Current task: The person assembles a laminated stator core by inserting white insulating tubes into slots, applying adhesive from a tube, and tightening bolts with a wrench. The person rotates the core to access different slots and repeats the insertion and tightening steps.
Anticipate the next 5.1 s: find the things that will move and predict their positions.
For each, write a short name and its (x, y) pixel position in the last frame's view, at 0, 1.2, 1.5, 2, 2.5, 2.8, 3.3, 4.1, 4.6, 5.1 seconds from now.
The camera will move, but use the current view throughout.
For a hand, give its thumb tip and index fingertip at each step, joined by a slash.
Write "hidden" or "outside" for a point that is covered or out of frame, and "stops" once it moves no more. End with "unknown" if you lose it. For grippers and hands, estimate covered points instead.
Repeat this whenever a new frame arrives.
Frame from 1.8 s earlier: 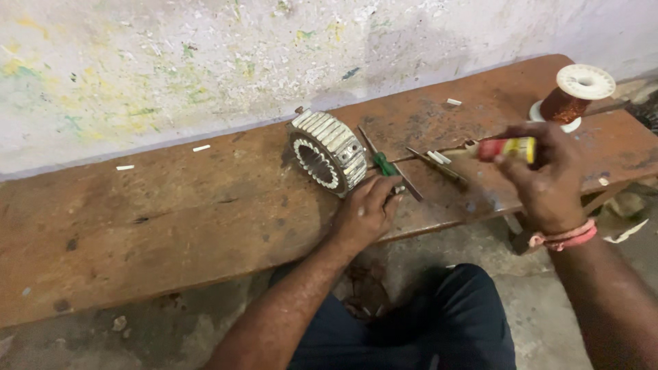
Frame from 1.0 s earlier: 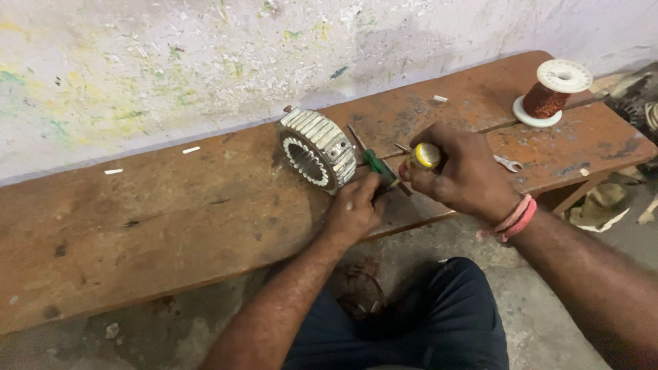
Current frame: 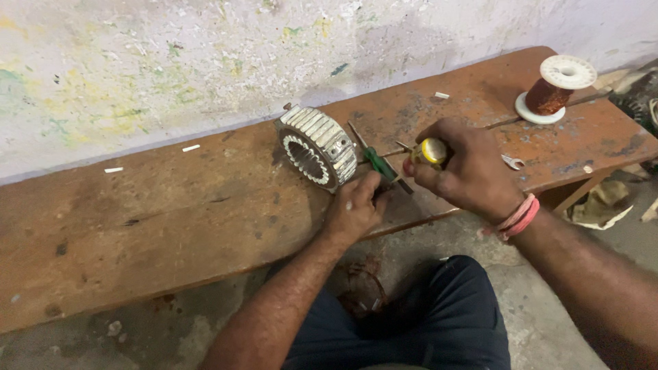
red and yellow adhesive bottle: (426, 155) (486, 125) (496, 131) (491, 135) (487, 134) (477, 139) (469, 140) stops
small metal bolt: (386, 186) (386, 190) (323, 142) (341, 152) hidden hidden hidden hidden (337, 148) (339, 149)
left hand: (390, 192)/(384, 188) (386, 193)/(383, 185) (322, 145)/(320, 135) (344, 149)/(342, 146) (341, 162)/(348, 152) (350, 162)/(347, 151) (353, 156)/(343, 142) (350, 162)/(351, 145) (350, 154)/(342, 141) (345, 157)/(340, 143)
right hand: (404, 169)/(423, 146) (478, 131)/(499, 124) (494, 139)/(509, 133) (489, 141)/(506, 136) (481, 141)/(500, 133) (477, 149)/(489, 134) (473, 152)/(480, 133) (465, 155)/(480, 140) stops

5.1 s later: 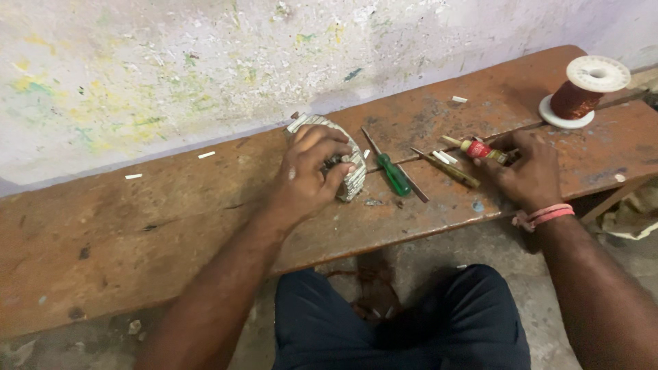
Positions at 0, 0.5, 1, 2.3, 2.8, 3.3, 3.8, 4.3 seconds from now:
left hand: (351, 166)/(346, 152) (341, 160)/(345, 145) (335, 159)/(352, 145) (346, 168)/(346, 151) (343, 166)/(347, 151) (340, 165)/(349, 145) (350, 161)/(341, 147) (354, 164)/(341, 137)

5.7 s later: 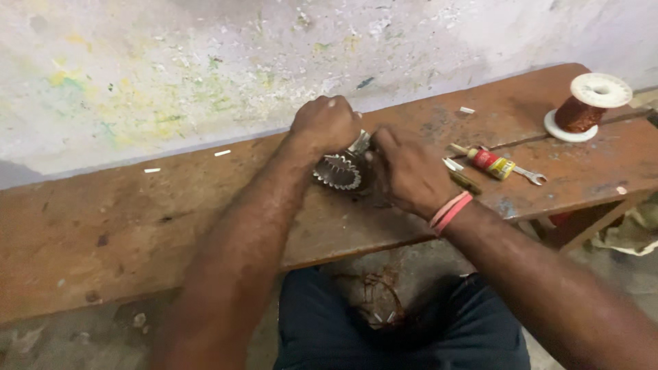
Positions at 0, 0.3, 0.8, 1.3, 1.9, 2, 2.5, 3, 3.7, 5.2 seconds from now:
steel open-ended wrench: (517, 170) (517, 170) (517, 170) (525, 165) (561, 134) (524, 147) (397, 134) (383, 127) (390, 145) (382, 158)
left hand: (357, 116)/(342, 120) (356, 110)/(346, 115) (358, 113)/(353, 114) (369, 112)/(364, 110) (369, 162)/(367, 129) (369, 160)/(370, 131) (366, 156)/(368, 134) (365, 153)/(366, 133) (363, 156)/(367, 131) (368, 166)/(362, 127)
right hand: (369, 154)/(381, 145) (365, 141)/(376, 137) (475, 191)/(480, 178) (544, 175)/(543, 168) (557, 148)/(552, 146) (527, 156)/(530, 156) (405, 132)/(422, 133) (393, 117)/(398, 119) (395, 142)/(404, 148) (394, 174)/(393, 174)

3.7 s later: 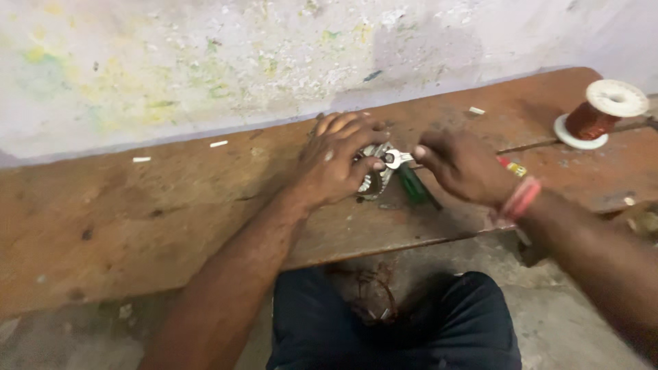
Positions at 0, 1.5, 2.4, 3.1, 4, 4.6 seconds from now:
steel open-ended wrench: (414, 156) (407, 170) (400, 193) hidden (400, 185) (398, 180)
left hand: (381, 164)/(387, 138) (385, 174)/(380, 133) (388, 181)/(384, 126) (379, 174)/(384, 131) (387, 175)/(385, 120) (385, 178)/(378, 136)
right hand: (415, 150)/(422, 156) (412, 184)/(410, 183) (410, 252)/(404, 229) (335, 184)/(353, 159) (410, 225)/(413, 200) (347, 134)/(369, 130)

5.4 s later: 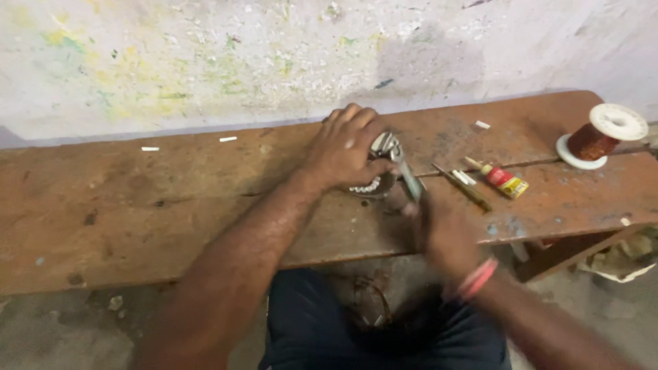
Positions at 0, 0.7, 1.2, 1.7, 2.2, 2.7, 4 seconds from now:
steel open-ended wrench: (408, 177) (401, 156) (415, 144) (408, 180) (394, 187) (401, 130) (403, 190)
left hand: (399, 179)/(392, 131) (381, 192)/(395, 132) (404, 185)/(397, 132) (402, 175)/(396, 131) (384, 174)/(393, 132) (404, 181)/(392, 135) (385, 177)/(391, 135)
right hand: (406, 201)/(420, 191) (357, 210)/(371, 176) (422, 98)/(422, 113) (410, 204)/(420, 194) (375, 254)/(381, 230) (376, 72)/(391, 89) (395, 212)/(397, 236)

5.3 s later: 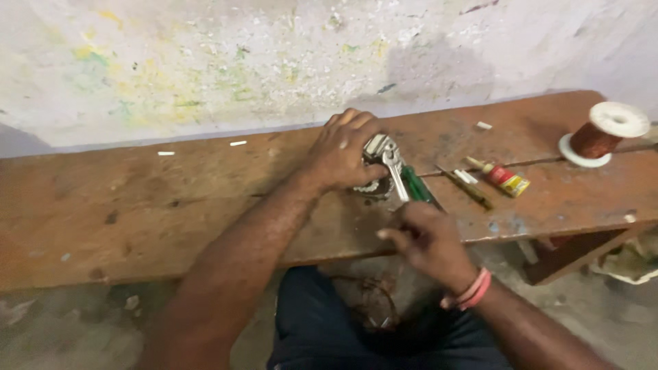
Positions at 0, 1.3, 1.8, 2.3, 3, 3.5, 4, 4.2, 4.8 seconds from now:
steel open-ended wrench: (399, 184) (459, 145) (532, 166) stops
left hand: (381, 175)/(382, 135) (387, 181)/(383, 133) (383, 164)/(385, 152) (388, 167)/(385, 150) (391, 176)/(387, 138) (392, 177)/(388, 140) (392, 176)/(388, 139) (382, 169)/(390, 153) (382, 169)/(398, 157)
right hand: (385, 234)/(394, 229) (439, 174)/(452, 177) (532, 170)/(532, 187) (517, 172)/(520, 175) (522, 168)/(527, 173) (521, 169)/(528, 174) (521, 171)/(527, 175) (523, 171)/(530, 176) (523, 171)/(531, 179)

